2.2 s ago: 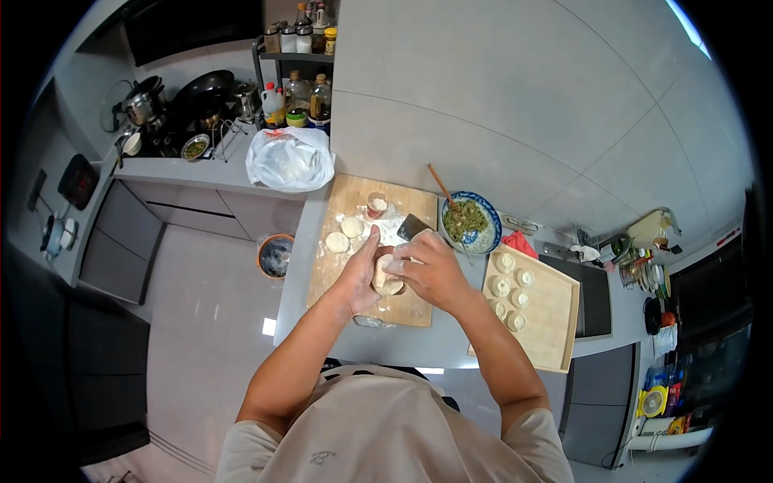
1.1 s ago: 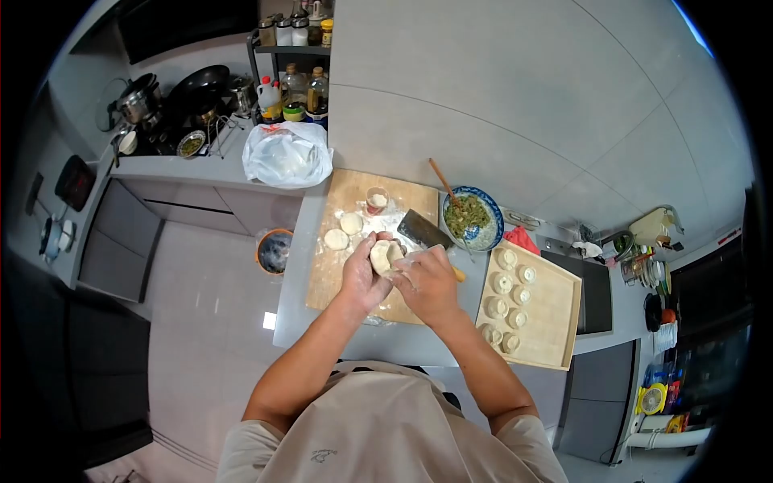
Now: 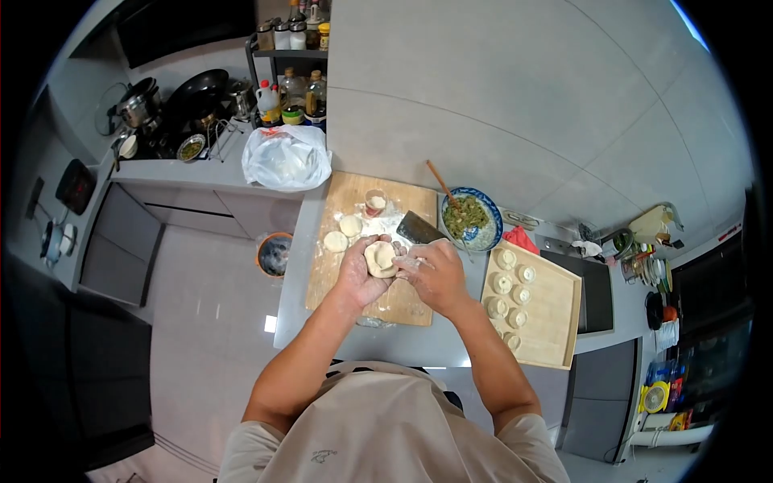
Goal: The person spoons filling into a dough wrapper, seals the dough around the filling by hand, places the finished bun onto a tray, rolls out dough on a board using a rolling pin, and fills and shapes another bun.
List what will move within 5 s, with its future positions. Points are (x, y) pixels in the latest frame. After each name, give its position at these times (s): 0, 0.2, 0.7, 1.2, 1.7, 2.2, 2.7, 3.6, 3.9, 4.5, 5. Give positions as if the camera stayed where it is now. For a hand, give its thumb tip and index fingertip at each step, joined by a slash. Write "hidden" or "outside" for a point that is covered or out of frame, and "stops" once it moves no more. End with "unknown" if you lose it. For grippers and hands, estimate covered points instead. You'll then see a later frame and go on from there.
filled dough bun: (382, 258) (382, 260) (380, 260) (379, 253) (374, 254) (375, 255) (371, 254) (374, 261) (374, 262) (372, 258) (361, 283)
left hand: (374, 236)/(385, 237) (375, 237)/(385, 239) (377, 237)/(387, 239) (366, 237)/(379, 235) (357, 228)/(375, 238) (359, 226)/(376, 238) (357, 226)/(375, 237) (356, 222)/(383, 238) (355, 225)/(382, 239) (347, 231)/(375, 238) (345, 262)/(361, 265)
right hand: (408, 272)/(401, 263) (405, 275)/(397, 267) (402, 282)/(399, 270) (394, 262)/(401, 255) (391, 264)/(397, 254) (391, 262)/(391, 253) (386, 259)/(385, 252) (385, 262)/(379, 253) (390, 262)/(391, 253) (388, 274)/(389, 261) (406, 283)/(408, 271)

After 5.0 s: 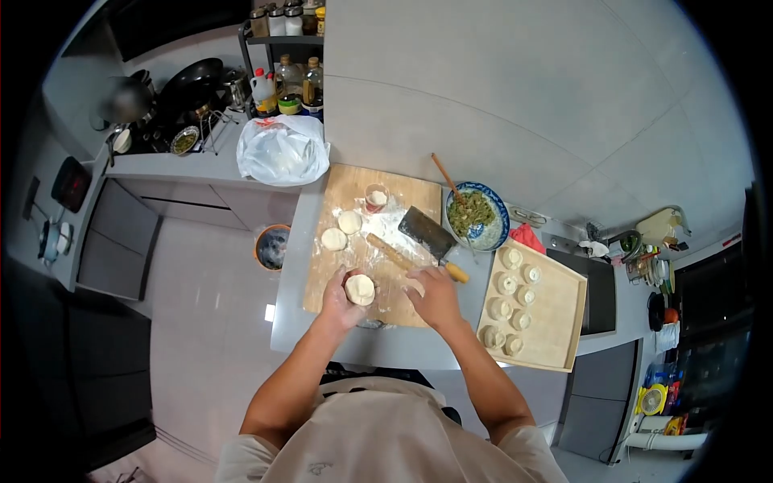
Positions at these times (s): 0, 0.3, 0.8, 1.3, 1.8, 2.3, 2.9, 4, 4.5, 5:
filled dough bun: (360, 289) (368, 278) (364, 269) (362, 272) (382, 268) (375, 258) (372, 247) (522, 328) (557, 295) (547, 274)
wooden rolling pin: (394, 255) (405, 261) (415, 265) stops
left hand: (343, 266)/(360, 270) (351, 255)/(369, 259) (347, 249)/(364, 253) (344, 249)/(361, 252) (355, 238)/(373, 250) (347, 249)/(357, 253) (346, 258)/(353, 260) (510, 305)/(511, 302) (548, 297)/(545, 287) (553, 283)/(548, 275)
right hand: (408, 290)/(410, 277) (407, 272)/(413, 259) (405, 266)/(403, 254) (381, 283)/(380, 254) (380, 280)/(382, 254) (379, 267)/(377, 246) (373, 260)/(376, 239) (521, 338)/(530, 321) (559, 301)/(565, 288) (552, 281)/(556, 266)

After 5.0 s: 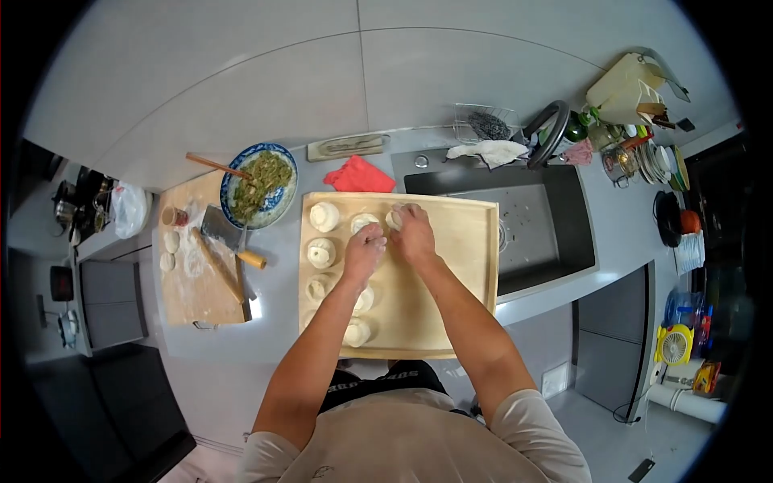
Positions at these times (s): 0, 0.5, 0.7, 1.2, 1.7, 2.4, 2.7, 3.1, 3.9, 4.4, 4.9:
wooden rolling pin: (217, 264) (217, 264) (217, 264) (217, 264) (217, 264) (222, 251) (232, 249) (184, 279) (187, 277) (196, 300) (193, 297)
round dough wrapper: (167, 262) (167, 262) (167, 262) (167, 262) (162, 262) (167, 271) (165, 276) (167, 291) stops
left hand: (384, 239)/(380, 225) (330, 254)/(334, 238) (256, 279)/(262, 267) (171, 309)/(170, 298) (156, 272)/(151, 256) (181, 288)/(173, 269) (169, 277)/(164, 265) (150, 288)/(147, 280) (159, 269)/(150, 260) (170, 299)/(171, 289) (171, 293)/(158, 280)
right hand: (395, 231)/(396, 207) (373, 254)/(374, 232) (281, 286)/(273, 272) (181, 315)/(178, 310) (171, 271)/(166, 262) (199, 269)/(196, 256) (213, 262)/(213, 254) (193, 292)/(194, 287) (181, 267)/(181, 243) (198, 309)/(194, 298) (184, 293)/(190, 268)

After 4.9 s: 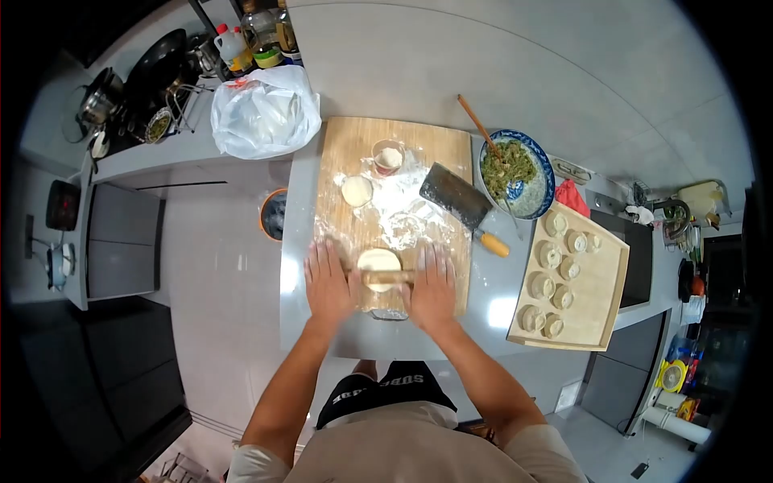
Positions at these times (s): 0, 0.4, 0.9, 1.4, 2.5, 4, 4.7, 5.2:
wooden rolling pin: (382, 277) (383, 276) (390, 274) (380, 269) (390, 263) (395, 275) (388, 283) (388, 277)
left hand: (356, 267)/(326, 243) (356, 259)/(325, 235) (384, 258)/(386, 236) (354, 257)/(334, 234) (371, 250)/(365, 225) (379, 253)/(379, 235) (360, 277)/(335, 251) (359, 264)/(335, 240)
right hand: (400, 272)/(427, 240) (403, 286)/(425, 251) (416, 285)/(417, 265) (402, 265)/(412, 237) (410, 262)/(426, 231) (424, 285)/(423, 269) (408, 282)/(433, 249) (407, 288)/(416, 257)

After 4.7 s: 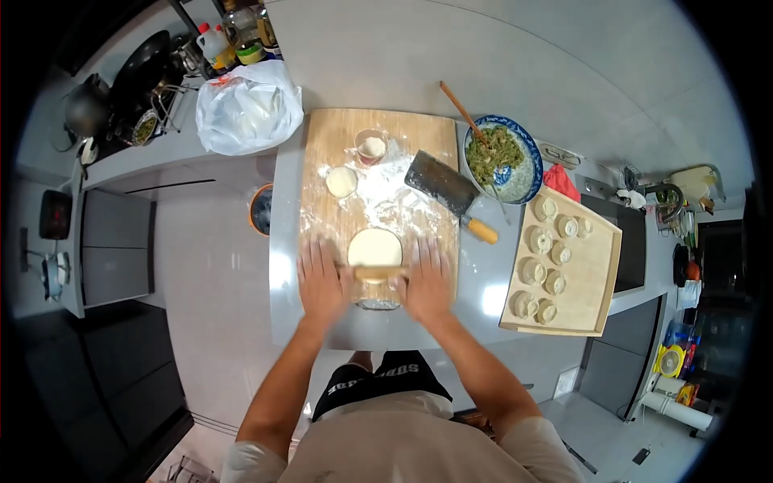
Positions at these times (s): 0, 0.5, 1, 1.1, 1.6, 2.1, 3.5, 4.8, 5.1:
wooden rolling pin: (376, 273) (375, 266) (418, 224) stops
round dough wrapper: (374, 255) (374, 255) (381, 263) (383, 265) (387, 269) (380, 290) (466, 183) (474, 193) (477, 189)
metal spoon: (500, 203) (500, 203) (500, 203) (500, 203) hidden hidden (512, 183) (486, 213) (495, 213)
left hand: (347, 268)/(321, 243) (345, 254)/(320, 232) (366, 252)/(358, 238) (371, 254)/(362, 245) (362, 253)/(364, 256) (354, 257)/(385, 249) (445, 157)/(465, 164) (451, 171)/(472, 174) (449, 168)/(472, 165)
right hand: (395, 271)/(419, 237) (394, 276)/(402, 245) (425, 258)/(431, 243) (409, 284)/(414, 269) (390, 280)/(396, 267) (441, 284)/(441, 267) (529, 196)/(523, 186) (504, 238)/(504, 221) (516, 242)/(517, 225)

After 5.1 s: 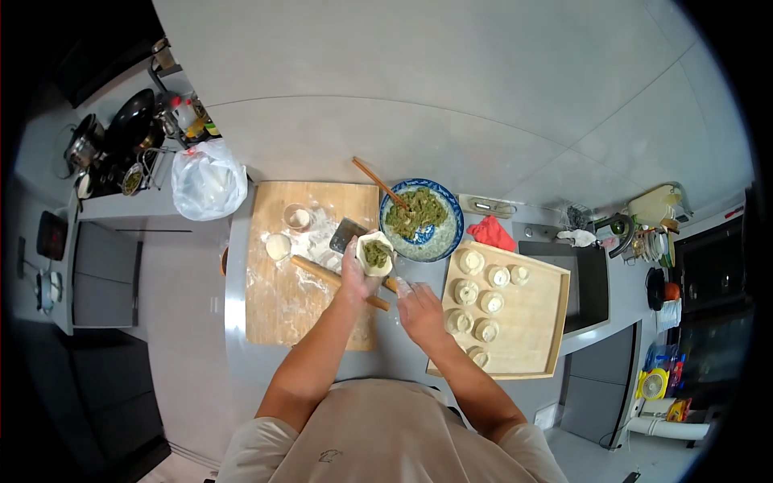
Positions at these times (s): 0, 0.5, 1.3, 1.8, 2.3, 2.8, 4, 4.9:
metal spoon: (391, 274) (398, 273) (396, 293) (400, 304) (429, 252) (416, 234) (381, 277) (385, 274)
left hand: (355, 236)/(376, 232) (352, 237)/(372, 230) (346, 240)/(363, 239) (360, 243)/(372, 238) (359, 241)/(375, 239) (363, 231)/(378, 230) (335, 230)/(356, 226) (338, 233)/(359, 229)
right hand: (402, 300)/(400, 286) (422, 282)/(413, 278) (419, 311)/(413, 301) (410, 322)/(402, 308) (444, 272)/(441, 265) (418, 247)/(416, 239) (407, 308)/(391, 295) (419, 299)/(414, 287)

